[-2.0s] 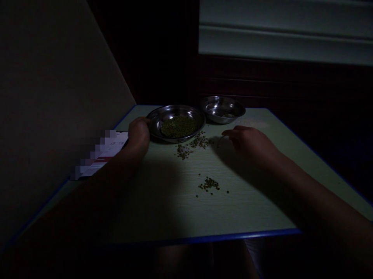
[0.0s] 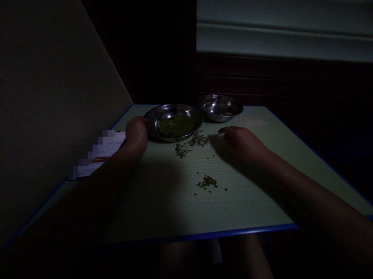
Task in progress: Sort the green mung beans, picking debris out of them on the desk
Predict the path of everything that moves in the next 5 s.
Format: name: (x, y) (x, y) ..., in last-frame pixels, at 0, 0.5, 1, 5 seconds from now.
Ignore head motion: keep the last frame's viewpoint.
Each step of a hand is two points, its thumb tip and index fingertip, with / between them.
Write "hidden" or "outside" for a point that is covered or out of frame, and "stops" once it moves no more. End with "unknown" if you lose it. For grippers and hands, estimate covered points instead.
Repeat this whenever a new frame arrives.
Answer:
right hand: (227, 140)/(215, 133) (229, 137)/(214, 132) (227, 141)/(216, 141) (222, 138)/(214, 130)

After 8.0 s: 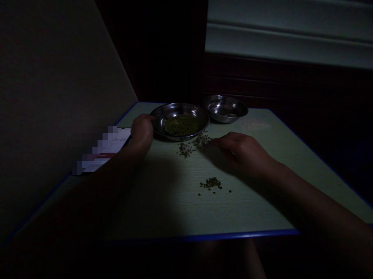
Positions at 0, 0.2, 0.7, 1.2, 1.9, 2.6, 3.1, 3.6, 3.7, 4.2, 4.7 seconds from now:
small metal spoon: (207, 146) (205, 149) (212, 140) (197, 184) (206, 147) (196, 185) (189, 177) (198, 150) (196, 152) (194, 157) (196, 147)
right hand: (221, 150)/(206, 147) (216, 155)/(208, 156) (226, 145)/(212, 141) (218, 176)/(197, 190) (220, 157)/(207, 157) (211, 180)/(190, 191) (208, 173)/(186, 178) (211, 157)/(196, 156) (207, 160)/(189, 158) (205, 166)/(191, 163) (212, 153)/(196, 150)

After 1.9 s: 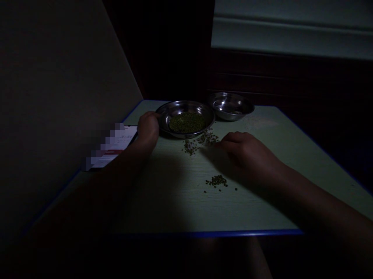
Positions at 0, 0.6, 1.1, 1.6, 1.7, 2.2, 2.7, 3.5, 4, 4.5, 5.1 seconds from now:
small metal spoon: (211, 145) (201, 182) (194, 174) (202, 147) (200, 150) (199, 154) (201, 145) (191, 147) (195, 148) (197, 155) (197, 155)
right hand: (225, 155)/(211, 154) (216, 178)/(195, 188) (214, 170)/(191, 175) (216, 154)/(200, 153) (211, 157)/(193, 155) (210, 163)/(195, 160) (217, 150)/(200, 147) (203, 153)/(188, 152) (213, 154)/(195, 155) (215, 159)/(200, 161) (215, 158)/(200, 160)

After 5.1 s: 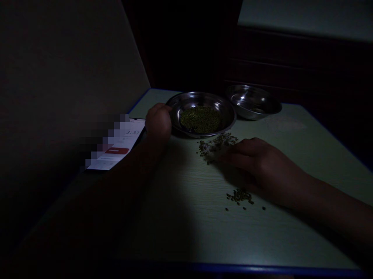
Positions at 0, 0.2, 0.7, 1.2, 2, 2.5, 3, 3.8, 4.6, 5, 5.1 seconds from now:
small metal spoon: (214, 159) (216, 148) (213, 156) (219, 171) (210, 157) (218, 148) (215, 146) (214, 146) (212, 158) stops
right hand: (235, 164)/(217, 165) (237, 158)/(220, 158) (232, 161)/(209, 158) (238, 169)/(213, 173) (229, 165)/(209, 165) (238, 159)/(226, 161) (232, 158)/(221, 159) (230, 157)/(219, 156) (230, 164)/(209, 162) (226, 164)/(206, 162) (226, 164)/(204, 160)

